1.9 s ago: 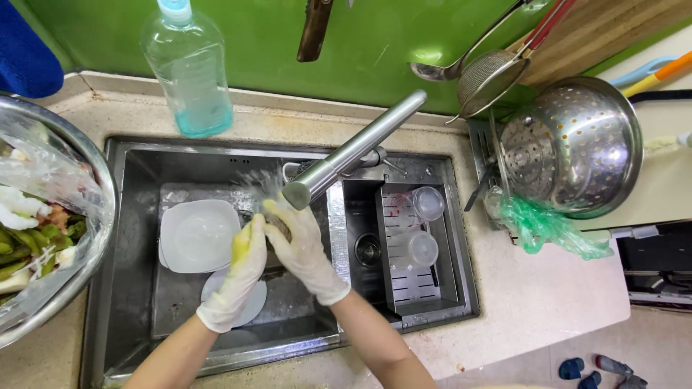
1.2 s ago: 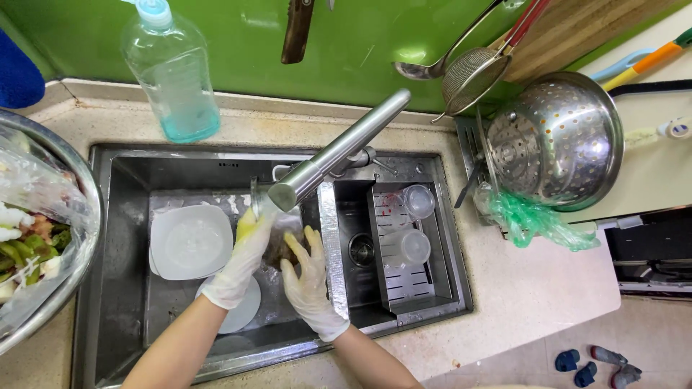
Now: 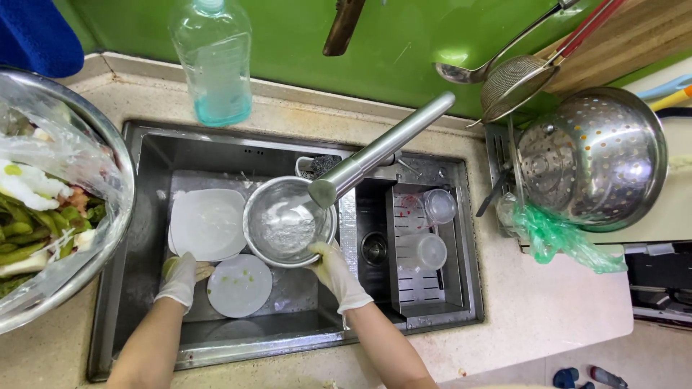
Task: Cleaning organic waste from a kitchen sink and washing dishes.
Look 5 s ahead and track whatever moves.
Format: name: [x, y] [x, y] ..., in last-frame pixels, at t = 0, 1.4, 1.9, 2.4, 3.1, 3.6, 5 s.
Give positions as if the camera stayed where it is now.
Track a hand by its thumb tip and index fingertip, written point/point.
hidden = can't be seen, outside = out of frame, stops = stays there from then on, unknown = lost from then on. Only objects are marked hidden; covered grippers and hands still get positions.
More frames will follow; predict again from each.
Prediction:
small stainless steel bowl: [289, 221] [415, 230] [417, 238] [406, 258] stops
white square bowl: [209, 224] [291, 210] [264, 196] [227, 216] [240, 254] [247, 229] [273, 234]
brown scouring pad: hidden hidden [288, 243] [277, 261] [275, 212] [273, 245] hidden
left hand: [192, 252]/[202, 259] [260, 244]/[260, 225] [237, 215]/[230, 199] [225, 238]/[212, 204] [260, 232]/[257, 213] [254, 228]/[254, 212] [283, 258]/[287, 254]
right hand: [311, 248]/[307, 236] [401, 249]/[396, 236] [387, 267]/[402, 238] [283, 273]/[274, 257] [267, 237]/[269, 226] [265, 252]/[267, 244] [290, 214]/[292, 196]

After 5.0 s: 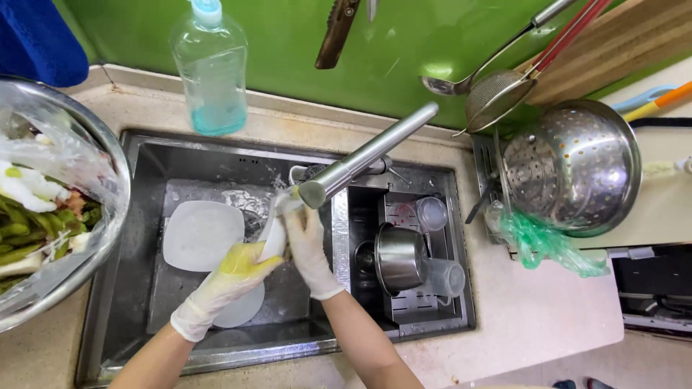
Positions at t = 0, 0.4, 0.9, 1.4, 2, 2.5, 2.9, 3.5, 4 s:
white square bowl: [275, 232] [286, 244] [281, 215] [250, 235] [219, 256] [205, 258] [266, 226] [310, 222] [265, 226]
left hand: [281, 260]/[284, 256] [270, 254]/[279, 249] [284, 239]/[291, 239] [286, 272]/[285, 267] [236, 228]/[255, 221] [247, 230]/[236, 218] [296, 242]/[272, 209] [256, 215]/[274, 209] [238, 248]/[243, 226]
right hand: [287, 216]/[287, 199] [288, 202]/[281, 196] [303, 206]/[292, 204] [296, 234]/[288, 228] [257, 237]/[246, 211] [249, 240]/[252, 233] [305, 207]/[283, 201] [280, 258]/[274, 240] [288, 236]/[279, 226]

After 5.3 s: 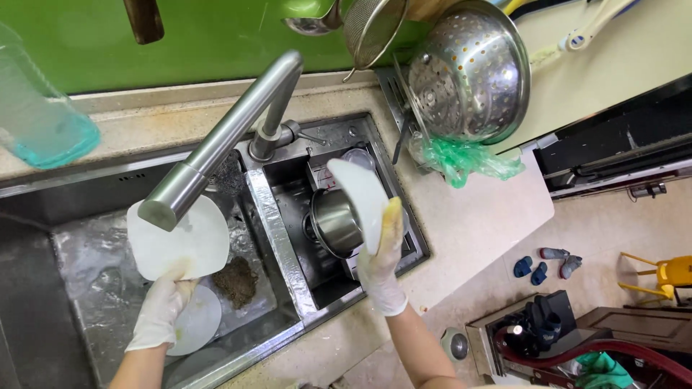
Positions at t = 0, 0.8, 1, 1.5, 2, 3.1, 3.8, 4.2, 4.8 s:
white square bowl: [362, 201] [366, 181] [365, 223] stops
white square bowl: [180, 238] [161, 247] [137, 248] [170, 273] [213, 268] [198, 255] [202, 289] [216, 293] [181, 253]
brown scouring pad: [235, 281] [235, 281] [235, 281] [225, 294] [207, 250] hidden [189, 262] [201, 237] [197, 271]
left hand: [184, 267]/[184, 252] [148, 283]/[132, 260] [110, 290]/[85, 261] [133, 285]/[133, 270] [160, 281]/[185, 266] [202, 281]/[175, 256] [217, 309]/[223, 301] [215, 299]/[221, 292] [160, 266]/[182, 260]
right hand: [376, 228]/[389, 207] [377, 198]/[383, 166] [284, 242]/[270, 222] [229, 300]/[217, 296] [198, 287]/[176, 257] [210, 263]/[204, 245] [179, 270]/[167, 255] [203, 249]/[200, 240] [205, 271]/[204, 244]

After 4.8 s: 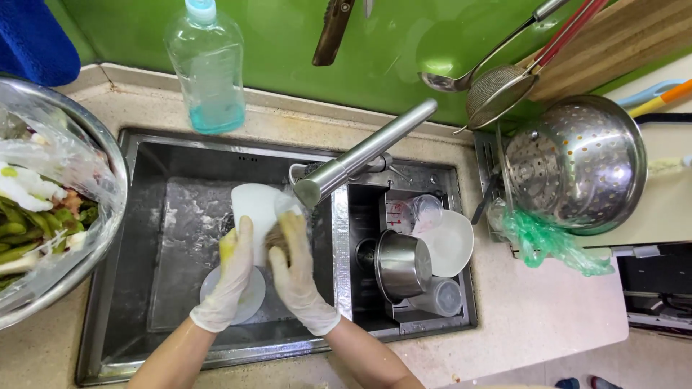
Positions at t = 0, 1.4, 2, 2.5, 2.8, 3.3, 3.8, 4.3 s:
white square bowl: [263, 219] [274, 240] [265, 235] [292, 223] [312, 225] [291, 225] [270, 222] [249, 239]
brown scouring pad: [278, 238] hidden hidden hidden hidden hidden [298, 263] [298, 263]
left hand: [248, 223]/[263, 226] [293, 284]/[305, 254] [234, 222]/[254, 225] [269, 226]/[263, 208] [322, 248]/[302, 214] [284, 207]/[279, 188] [237, 206]/[256, 204] [272, 267]/[262, 264]
right hand: [289, 238]/[295, 216] [310, 237]/[297, 228] [278, 238]/[291, 200] [267, 228]/[276, 207] [332, 212]/[307, 205] [329, 216]/[308, 206] [317, 213]/[302, 212] [283, 237]/[275, 221]

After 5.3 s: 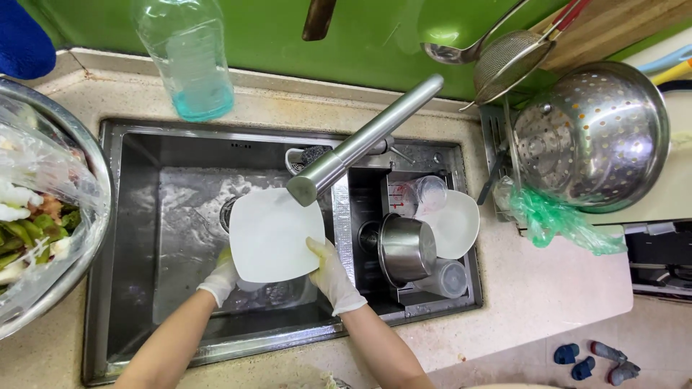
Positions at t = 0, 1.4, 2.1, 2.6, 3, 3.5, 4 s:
white square bowl: [277, 234] [435, 224] [438, 231] [441, 235] stops
small round white plate: [251, 270] [268, 220] [229, 224] [257, 216] [259, 217] [281, 214] [258, 229]
brown scouring pad: [298, 253] [298, 253] [269, 251] [262, 221] [275, 228] [279, 231] [283, 234]
left hand: [253, 246]/[252, 244] [227, 207]/[260, 201] [222, 211]/[233, 206] [233, 218]/[265, 206] [241, 221]/[263, 208] [282, 232]/[277, 210] [252, 241]/[258, 230]
right hand: [310, 240]/[302, 230] [432, 236]/[459, 223] [270, 254]/[265, 233] [262, 230]/[260, 207] [270, 235]/[268, 215] [293, 221]/[290, 205] [289, 219]/[286, 206]

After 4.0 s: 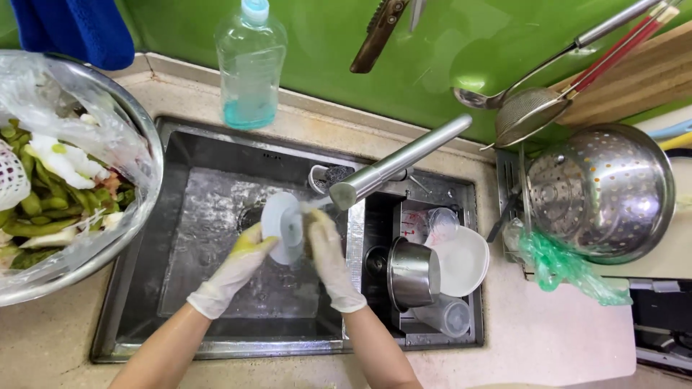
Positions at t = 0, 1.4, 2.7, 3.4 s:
small round white plate: [283, 228] [281, 230] [302, 222] [291, 226]
left hand: [275, 239]/[282, 229] [310, 231]/[307, 197] [267, 201]/[287, 207] [285, 223]/[282, 219]
right hand: [317, 222]/[315, 209] [325, 213]/[302, 206] [386, 195]/[407, 174] [395, 197]/[415, 179]

